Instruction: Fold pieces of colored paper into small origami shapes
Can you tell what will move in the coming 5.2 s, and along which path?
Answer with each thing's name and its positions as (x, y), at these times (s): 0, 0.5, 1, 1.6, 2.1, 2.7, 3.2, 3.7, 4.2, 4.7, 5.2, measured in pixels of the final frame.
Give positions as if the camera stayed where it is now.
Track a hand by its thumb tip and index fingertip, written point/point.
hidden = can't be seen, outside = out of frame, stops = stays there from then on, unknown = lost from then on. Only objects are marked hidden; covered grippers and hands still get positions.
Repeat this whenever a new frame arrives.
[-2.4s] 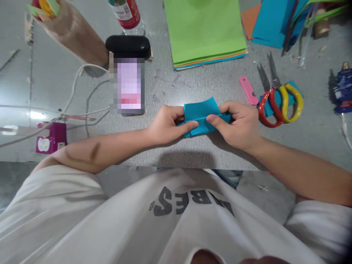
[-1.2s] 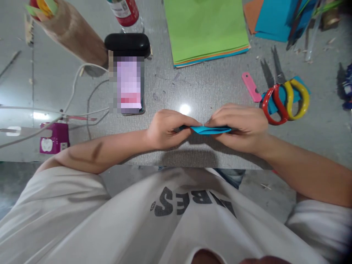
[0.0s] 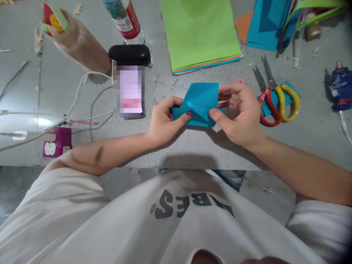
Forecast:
folded blue origami paper: (199, 105) (201, 114) (199, 120) (200, 126) (199, 126) (201, 125) (201, 125) (201, 125) (201, 122) (200, 123) (203, 118)
left hand: (196, 114)/(185, 111) (198, 114)/(187, 116) (194, 114)/(191, 114) (185, 123)/(191, 130) (189, 128)/(193, 119) (199, 126)/(196, 125) (199, 127)/(195, 126) (200, 127)/(196, 124) (196, 127)/(198, 124) (195, 129)/(195, 126) (195, 124)/(191, 120)
right hand: (205, 112)/(211, 98) (198, 119)/(205, 118) (204, 115)/(208, 117) (212, 119)/(212, 129) (216, 121)/(210, 132) (211, 124)/(208, 130) (205, 123)/(206, 116) (204, 120)/(207, 121) (202, 126)/(204, 124) (204, 122)/(208, 123) (203, 121)/(208, 112)

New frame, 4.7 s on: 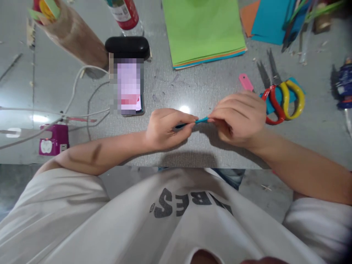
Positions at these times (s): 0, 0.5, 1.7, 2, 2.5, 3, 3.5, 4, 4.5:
folded blue origami paper: (202, 120) (205, 116) (205, 121) (209, 121) (205, 124) (200, 128) (196, 132) (196, 129) (196, 120)
left hand: (196, 127)/(197, 123) (197, 121)/(192, 118) (188, 126)/(200, 126) (197, 129)/(206, 130) (192, 130)/(205, 133) (198, 137)/(197, 136) (195, 133)/(193, 133) (194, 136)/(195, 132) (195, 128)/(197, 125)
right hand: (206, 119)/(210, 121) (205, 119)/(211, 109) (207, 126)/(209, 112) (207, 128)/(216, 101) (204, 135)/(212, 107) (204, 138)/(208, 123) (201, 139)/(196, 129) (201, 134)/(197, 131) (205, 124)/(201, 124)

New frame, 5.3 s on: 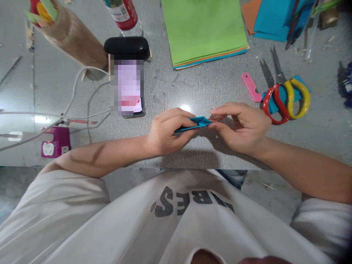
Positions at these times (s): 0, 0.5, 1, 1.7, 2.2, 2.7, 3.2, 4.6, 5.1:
folded blue origami paper: (198, 123) (198, 125) (200, 129) (203, 117) (201, 117) (208, 116) (209, 116) (208, 114) (209, 112)
left hand: (200, 130)/(197, 129) (201, 130)/(197, 126) (200, 130)/(195, 126) (200, 127)/(193, 113) (199, 127)/(197, 118) (196, 114)/(198, 111) (196, 117)/(198, 111) (194, 121)/(193, 117) (199, 116)/(191, 114)
right hand: (206, 124)/(206, 117) (209, 123)/(210, 127) (211, 125)/(211, 131) (219, 126)/(224, 117) (207, 127)/(202, 123) (212, 123)/(200, 119) (210, 123)/(200, 121) (201, 125)/(196, 123) (207, 119)/(198, 117)

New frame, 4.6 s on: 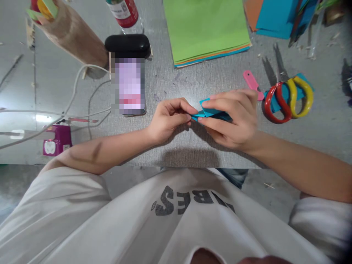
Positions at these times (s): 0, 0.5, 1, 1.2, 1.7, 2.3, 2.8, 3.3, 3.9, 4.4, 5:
folded blue origami paper: (209, 112) (210, 111) (207, 116) (207, 116) (205, 115) (206, 117) (204, 123) (196, 120) (201, 122) (204, 111) (200, 120)
left hand: (195, 119)/(194, 116) (200, 114)/(192, 112) (196, 120)/(193, 125) (197, 116)/(191, 122) (203, 119)/(197, 115) (206, 120)/(195, 122) (202, 124)/(200, 122) (189, 110)/(189, 115) (193, 108)/(183, 118) (197, 106)/(187, 107) (206, 114)/(191, 116)
right hand: (203, 123)/(197, 121) (208, 117)/(199, 115) (209, 122)/(203, 122) (209, 121)/(202, 121) (208, 122)/(200, 122) (208, 126)/(207, 124) (206, 124)/(210, 113) (205, 124)/(203, 121) (207, 120)/(217, 124) (204, 111)/(217, 110) (201, 120)/(216, 125)

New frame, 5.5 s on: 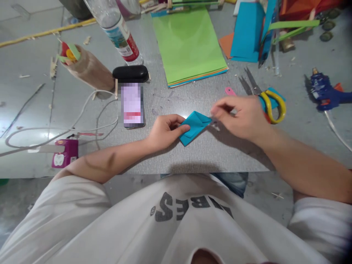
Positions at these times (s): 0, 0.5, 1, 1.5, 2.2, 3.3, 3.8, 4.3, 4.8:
folded blue origami paper: (194, 127) (194, 126) (194, 125) (194, 126) (189, 116) (190, 117) (190, 119) (191, 125) (190, 125)
red and yellow scissors: (261, 98) (259, 99) (247, 112) stops
bunch of folded blue paper pieces: (274, 98) (274, 98) (274, 98) (262, 103) (310, 70) (266, 96) (318, 63) (194, 115) (192, 120)
small folded blue paper piece: (264, 105) (264, 105) (264, 105) (264, 105) (264, 105) (264, 105) (264, 105) (264, 105) (251, 111)
left hand: (192, 128)/(188, 128) (192, 127)/(189, 125) (193, 127)/(189, 124) (192, 126)/(188, 124) (190, 116)/(184, 111) (194, 122)/(189, 116) (194, 124)/(188, 115) (196, 141)/(194, 116) (194, 127)/(188, 118)
right hand: (207, 108)/(211, 113) (269, 109)/(270, 106) (257, 121)/(255, 122) (264, 102)/(272, 98) (330, 52)/(350, 33) (258, 85)/(268, 75) (330, 40)/(326, 52) (190, 108)/(193, 111) (263, 103)/(261, 102)

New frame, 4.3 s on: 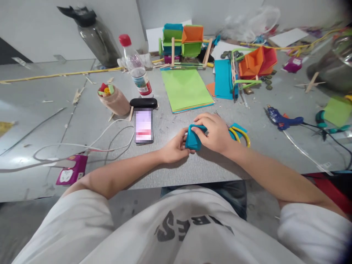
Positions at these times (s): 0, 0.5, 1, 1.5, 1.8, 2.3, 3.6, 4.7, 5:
folded blue origami paper: (193, 141) (192, 141) (192, 141) (191, 144) (188, 140) (191, 140) (249, 138) (240, 139) (240, 139)
red and yellow scissors: (234, 132) (234, 132) (234, 132) (234, 132) (234, 132) (234, 132) (258, 119) (237, 130) (237, 130)
bunch of folded blue paper pieces: (195, 133) (193, 136) (193, 136) (190, 141) (188, 137) (192, 139) (249, 138) (240, 139) (240, 139)
small folded blue paper piece: (238, 130) (235, 131) (241, 125) (193, 135) (190, 131) (193, 136) (249, 138) (240, 139) (240, 139)
left hand: (197, 154)/(194, 134) (195, 142)/(189, 136) (196, 142)/(189, 135) (188, 148)/(189, 131) (191, 139)/(188, 133) (187, 147)/(188, 138) (246, 136)/(244, 132) (185, 108)/(184, 105) (181, 104)/(183, 104)
right hand: (191, 128)/(194, 130) (242, 125)/(240, 125) (250, 122)/(250, 125) (199, 128)/(196, 131) (195, 126)/(190, 121) (189, 138)/(189, 138) (253, 134)/(257, 122) (206, 110)/(206, 107) (204, 112)/(204, 110)

